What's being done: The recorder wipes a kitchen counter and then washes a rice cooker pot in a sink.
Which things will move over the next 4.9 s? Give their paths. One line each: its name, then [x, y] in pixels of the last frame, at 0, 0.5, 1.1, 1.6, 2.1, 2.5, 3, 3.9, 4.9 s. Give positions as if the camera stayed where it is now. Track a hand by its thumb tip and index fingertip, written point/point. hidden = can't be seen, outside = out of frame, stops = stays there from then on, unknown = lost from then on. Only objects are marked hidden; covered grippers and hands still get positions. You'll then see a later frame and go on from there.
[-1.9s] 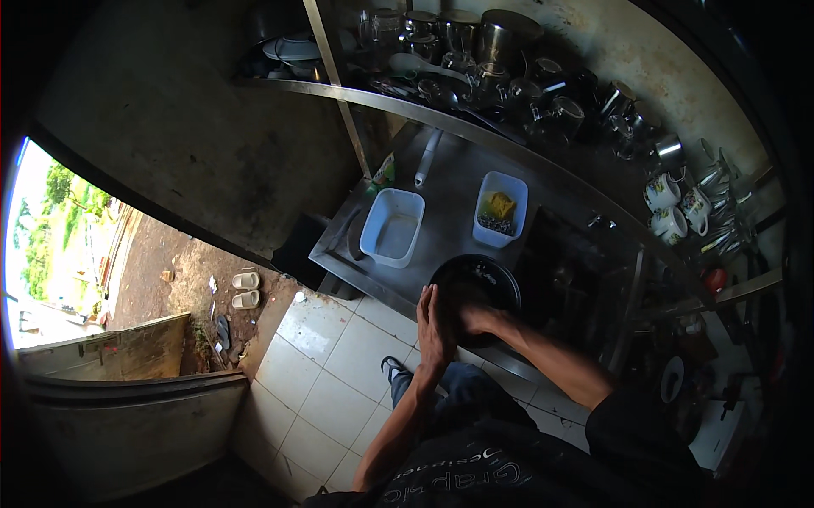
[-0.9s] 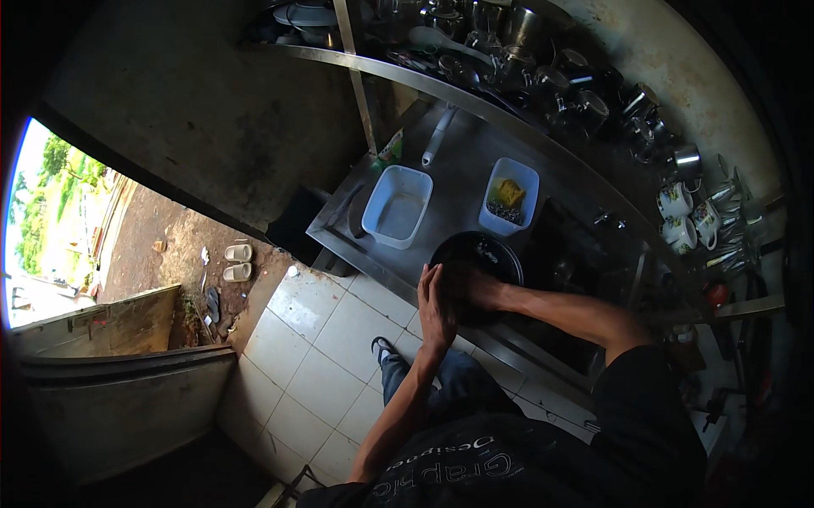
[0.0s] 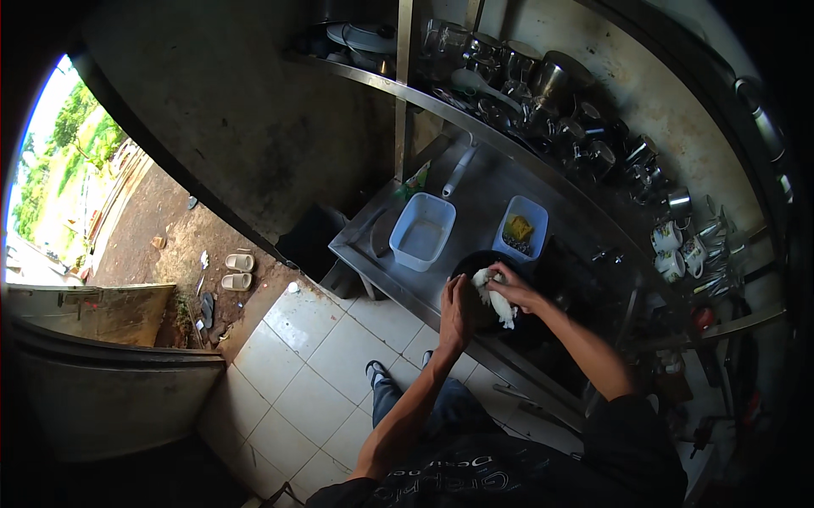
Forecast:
clump of white rice: [496, 297] [504, 285] [258, 310] [212, 295] [188, 248] hidden hidden hidden hidden
left hand: [471, 306]/[463, 276] [408, 340]/[412, 323] [254, 366]/[259, 354] [239, 410]/[245, 406] [194, 346]/[200, 345] [175, 324]/[180, 325] [151, 236]/[154, 235] [163, 286]/[169, 286] [302, 356]/[310, 363]
right hand: [488, 284]/[488, 274] [520, 268]/[499, 267] [258, 296]/[250, 303] [211, 285]/[207, 291] [191, 238]/[188, 242] [267, 307]/[266, 311] [164, 50]/[167, 50] [228, 244]/[231, 247] [317, 414]/[318, 410]

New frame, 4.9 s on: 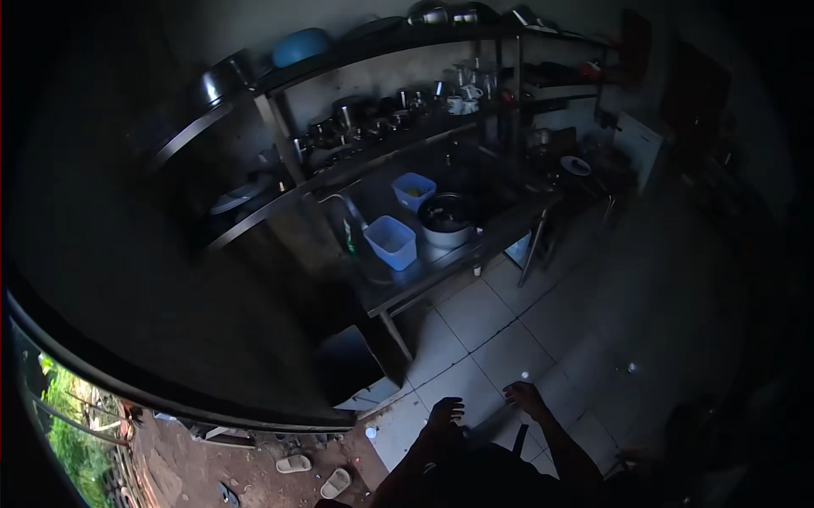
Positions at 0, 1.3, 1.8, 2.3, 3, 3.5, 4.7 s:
black rice cooker pot: [448, 218] [446, 234] [450, 236] [449, 237] [449, 244] [448, 238] hidden
left hand: [452, 401]/[460, 399] [439, 243]/[421, 226] [441, 237]/[422, 224] [438, 236]/[421, 226] [439, 237]/[423, 225] [438, 246]/[421, 240] [474, 276]/[472, 278]
right hand: [511, 388]/[508, 390] [451, 233]/[449, 237] [440, 244]/[432, 241] [442, 246]/[430, 243] [438, 254]/[427, 251] [467, 222]/[464, 222] [506, 202]/[499, 196]

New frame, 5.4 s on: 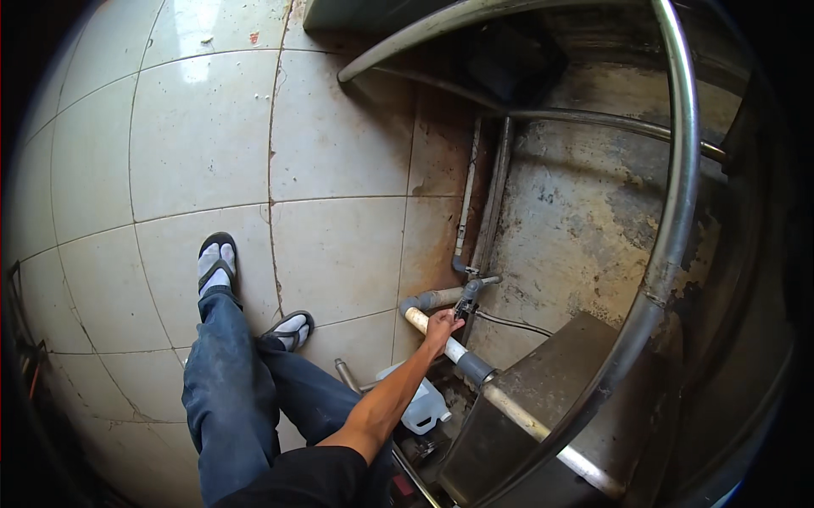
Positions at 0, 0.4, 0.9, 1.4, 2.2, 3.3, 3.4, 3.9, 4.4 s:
black rice cooker pot: hidden hidden [645, 391] [644, 397] [544, 387] [535, 391] [530, 388] [544, 405] [543, 402]
left hand: [450, 305]/[457, 310] [425, 312]/[442, 330] outside [685, 479]/[692, 430] [594, 424]/[592, 393] [570, 440]/[571, 415] [560, 440]/[561, 414] [576, 459]/[584, 438] [567, 457]/[567, 436]
right hand: outside/[616, 500] outside/[610, 507] [572, 497]/[573, 494] [565, 504]/[562, 502] [575, 397]/[577, 394] [562, 408]/[558, 387] [563, 410]/[554, 393] [582, 413]/[579, 401] [591, 413]/[587, 404]

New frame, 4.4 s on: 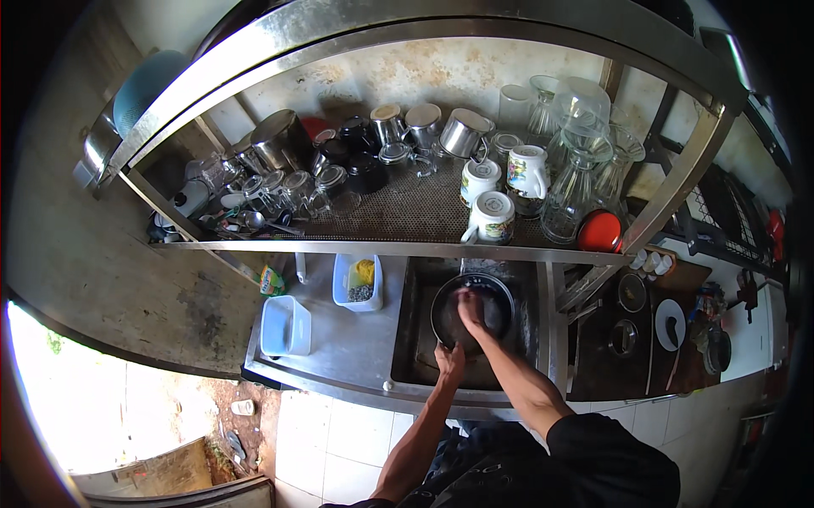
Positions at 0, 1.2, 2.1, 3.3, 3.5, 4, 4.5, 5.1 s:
black rice cooker pot: [472, 312] [470, 322] [484, 324] [469, 333] [466, 335] [465, 332] [468, 325] [468, 325]
left hand: [458, 341]/[451, 335] [452, 346]/[448, 337] [459, 342]/[456, 329] [441, 358]/[439, 354] [444, 364]/[444, 361] [445, 356]/[441, 354] [460, 278]/[463, 277] [457, 282]/[462, 279]
right hand: [467, 290]/[464, 289] [451, 309]/[463, 299] [465, 334]/[456, 329] [453, 286]/[447, 290] [458, 288]/[453, 293] [453, 281]/[447, 284] [471, 277]/[463, 281] [461, 269]/[452, 276]

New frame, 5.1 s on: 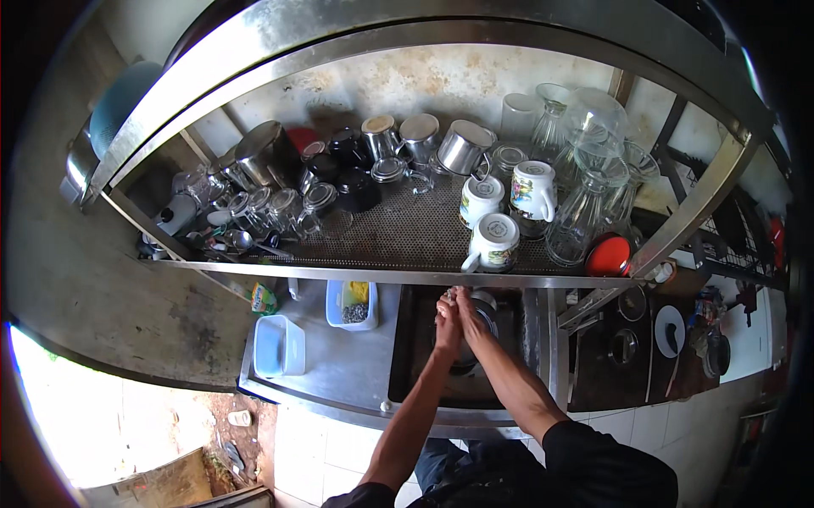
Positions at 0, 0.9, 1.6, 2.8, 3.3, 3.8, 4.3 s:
water valve handle: hidden hidden hidden [452, 331] [444, 349] hidden hidden
left hand: [450, 301]/[455, 297] [430, 349]/[422, 338] [402, 389]/[403, 378] outside outside [401, 492]/[407, 494] [463, 466]/[463, 462]
right hand: [453, 285]/[444, 292] [481, 357]/[478, 352] [467, 358]/[464, 356] [455, 334]/[460, 332] [462, 364]/[449, 371] [518, 475]/[518, 474] outside

